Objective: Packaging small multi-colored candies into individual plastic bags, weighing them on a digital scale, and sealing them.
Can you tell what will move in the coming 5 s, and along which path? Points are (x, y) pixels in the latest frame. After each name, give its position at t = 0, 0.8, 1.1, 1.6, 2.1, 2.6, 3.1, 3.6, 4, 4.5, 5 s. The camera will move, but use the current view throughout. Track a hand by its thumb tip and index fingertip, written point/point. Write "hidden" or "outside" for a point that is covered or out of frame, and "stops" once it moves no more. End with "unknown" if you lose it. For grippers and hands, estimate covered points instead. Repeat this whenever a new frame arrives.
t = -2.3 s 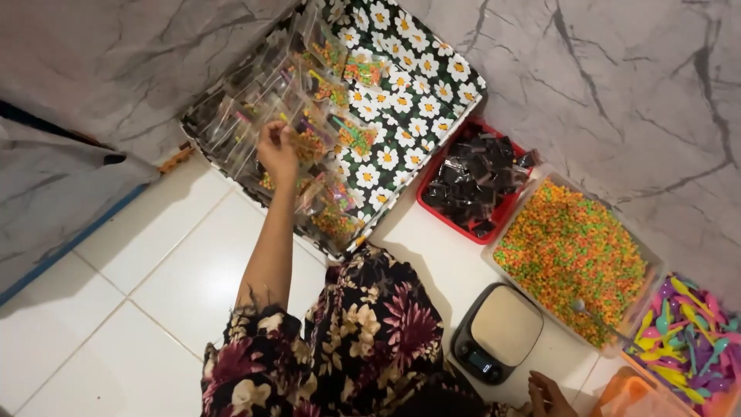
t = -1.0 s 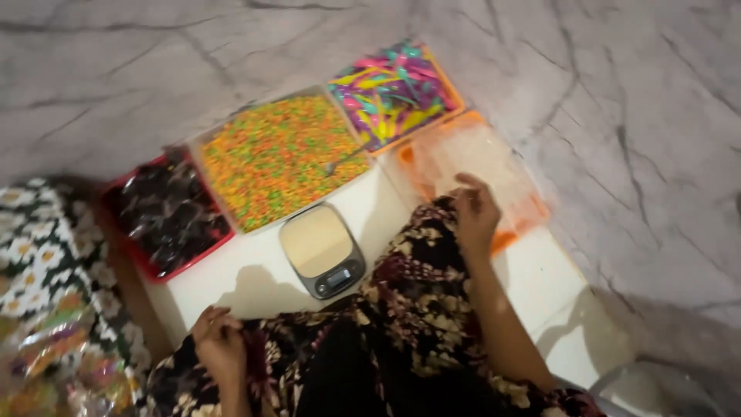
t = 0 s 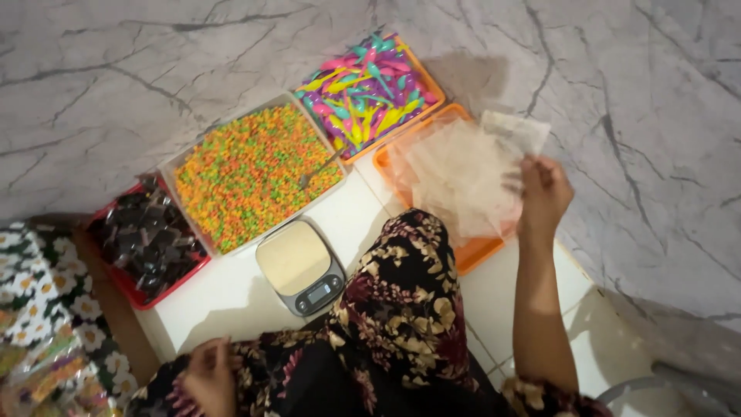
small clear zip bag: (513, 139) (312, 321) (290, 328) (289, 336) (303, 322) (303, 334) (300, 261) (314, 213) (320, 210) (287, 263) (269, 317)
yellow plastic spoon: hidden hidden hidden hidden hidden hidden hidden (359, 133) (358, 137) (293, 203) (253, 324)
left hand: (225, 338)/(223, 343) (305, 332)/(288, 326) (292, 334)/(264, 323) (301, 338)/(284, 327) (291, 347)/(292, 311) (323, 356)/(319, 294) (323, 262)/(305, 245) (335, 214)/(319, 202) (342, 212)/(322, 199) (308, 275)/(277, 250) (290, 332)/(283, 301)
right hand: (526, 161)/(531, 160) (327, 283)/(324, 268) (335, 306)/(330, 297) (297, 340)/(295, 338) (315, 323)/(320, 326) (328, 337)/(331, 348) (358, 163)/(354, 162) (358, 149)/(368, 140) (362, 150)/(365, 149) (323, 199)/(324, 197) (263, 307)/(258, 315)

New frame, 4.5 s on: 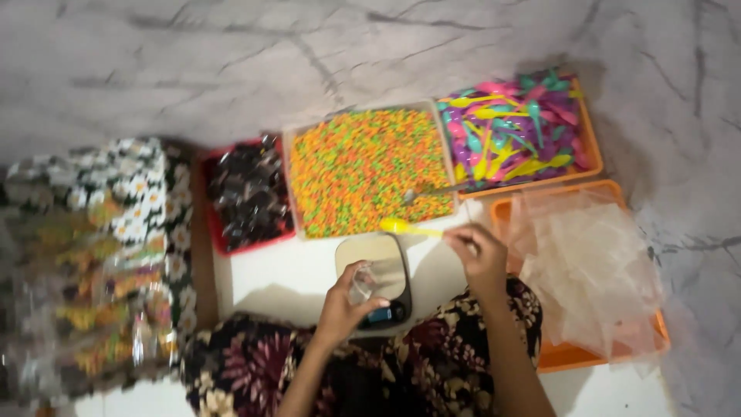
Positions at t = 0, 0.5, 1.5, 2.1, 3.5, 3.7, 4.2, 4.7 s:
small clear zip bag: (375, 281) (352, 346) (324, 294) (338, 236) (329, 212) (332, 211) (350, 194) (349, 184)
yellow plastic spoon: (410, 228) (342, 355) (319, 292) hidden (327, 211) (330, 211) hidden hidden
metal spoon: (434, 191) (434, 191) (434, 191) (424, 182) (439, 170) (430, 174) (404, 163) (422, 170)
left hand: (392, 304)/(370, 263) (369, 374)/(372, 337) (350, 298)/(334, 275) (363, 241)/(338, 215) (347, 216)/(322, 187) (353, 221)/(326, 186) (365, 210)/(340, 169) (368, 198)/(345, 162)
right hand: (441, 237)/(444, 236) (356, 341)/(350, 350) (459, 198)/(475, 178) (436, 175)/(429, 173) (456, 167)/(454, 159) (447, 167)/(444, 162) (435, 153)/(436, 142) (443, 172)/(439, 162)

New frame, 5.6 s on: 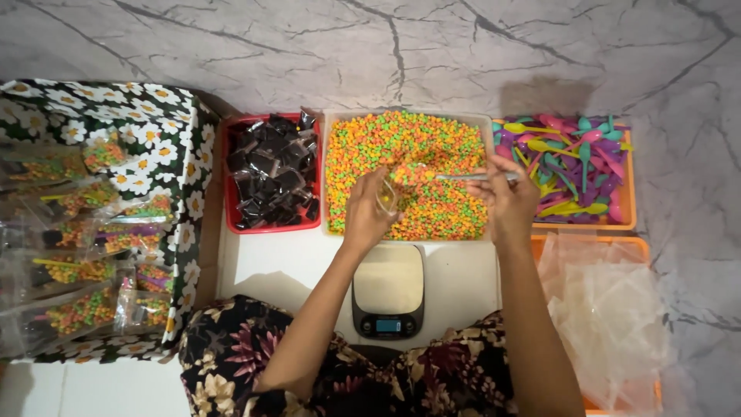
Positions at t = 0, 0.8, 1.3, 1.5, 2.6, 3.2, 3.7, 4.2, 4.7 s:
small clear zip bag: (387, 197) (378, 196) (381, 195) (382, 189) (379, 197) (376, 208) (406, 226) (393, 269) (323, 271)
yellow plastic spoon: hidden (381, 196) hidden hidden (378, 201) hidden hidden (395, 277) (324, 277)
metal spoon: (446, 177) (489, 208) (455, 203) (454, 188) (475, 222) (466, 219) stops
left hand: (402, 218)/(386, 168) (376, 173)/(372, 143) (406, 218)/(387, 169) (405, 209)/(386, 163) (350, 189)/(388, 150) (382, 208)/(405, 170) (407, 213)/(416, 197) (389, 284)/(393, 243) (331, 284)/(328, 257)
right hand: (491, 169)/(493, 156) (514, 207)/(513, 199) (482, 205)/(485, 193) (495, 189)/(498, 179) (502, 218)/(504, 207) (505, 222)/(519, 212) (431, 230)/(440, 199) (423, 263)/(430, 235) (468, 297)/(471, 285)

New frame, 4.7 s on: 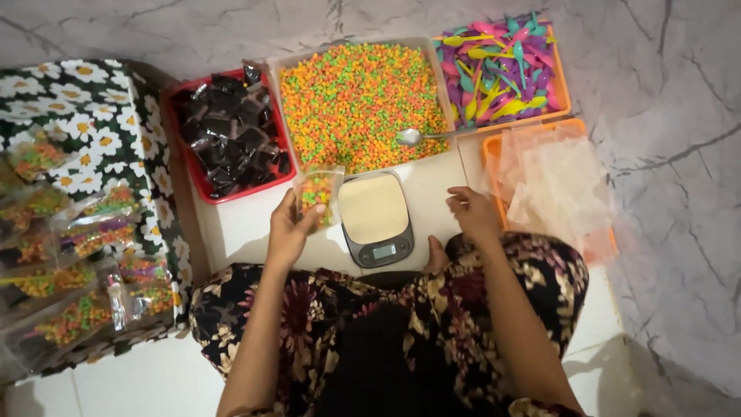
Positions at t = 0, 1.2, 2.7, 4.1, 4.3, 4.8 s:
small clear zip bag: (317, 197) (350, 196) (377, 166) (366, 161) (370, 173) (387, 224)
yellow plastic spoon: (320, 203) (354, 200) (377, 177) (368, 166) (374, 178) (385, 201)
metal spoon: (432, 136) (432, 136) (429, 114) (434, 130) stops
left hand: (328, 206)/(317, 184) (357, 198)/(349, 176) (376, 174)/(370, 146) (348, 157)/(354, 145) (352, 168)/(362, 158) (373, 219)/(382, 190)
right hand: (449, 202)/(449, 191) (458, 122)/(454, 114) (494, 96)/(481, 93) (463, 122)/(474, 108) (453, 132)/(452, 116) (413, 211)/(402, 204)

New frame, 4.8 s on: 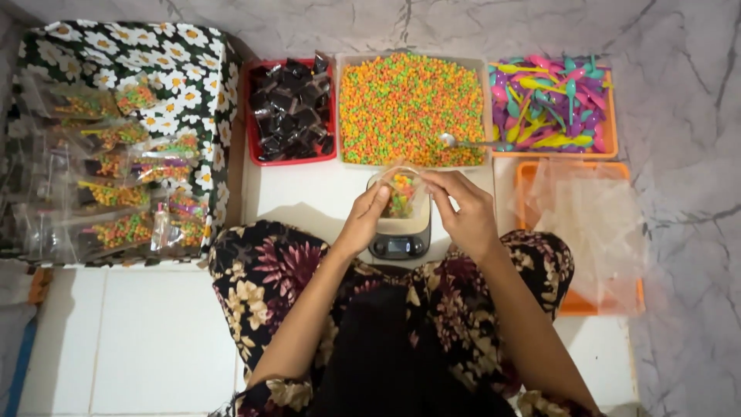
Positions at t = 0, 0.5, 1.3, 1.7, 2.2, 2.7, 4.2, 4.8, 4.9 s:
small clear zip bag: (401, 192) (411, 204) (403, 209) (403, 209) (403, 209) (403, 209) (323, 125) (309, 120) (309, 121)
yellow plastic spoon: (407, 187) (413, 210) (400, 212) (400, 212) (400, 212) (400, 212) hidden hidden hidden
left hand: (389, 184)/(404, 164) (326, 222)/(316, 198) (336, 236)/(332, 218) (334, 232)/(332, 222) (333, 230)/(331, 222) (335, 233)/(334, 224) (278, 134)/(278, 127) (285, 112)/(286, 111) (283, 109)/(284, 109)
right hand: (426, 184)/(417, 173) (450, 203)/(451, 200) (437, 215)/(437, 206) (446, 206)/(451, 198) (452, 204)/(455, 196) (438, 208)/(446, 204) (350, 131)/(350, 128) (334, 126)/(334, 123) (333, 127)/(332, 123)

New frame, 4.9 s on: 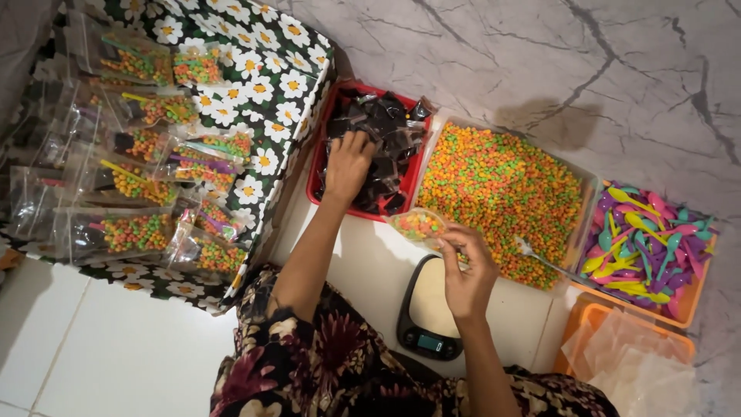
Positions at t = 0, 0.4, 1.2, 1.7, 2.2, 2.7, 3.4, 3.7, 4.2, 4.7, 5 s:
small clear zip bag: (419, 226) (434, 245) outside outside outside outside outside outside outside outside outside
dark chocolate sachet: hidden (383, 186) outside outside outside hidden hidden hidden hidden hidden hidden
left hand: (367, 151)/(368, 152) (409, 184)/(406, 183) outside/(480, 412) outside outside outside outside outside/(454, 408) outside outside outside
right hand: (441, 236)/(442, 233) (454, 252)/(448, 251) outside outside outside outside outside outside outside outside outside

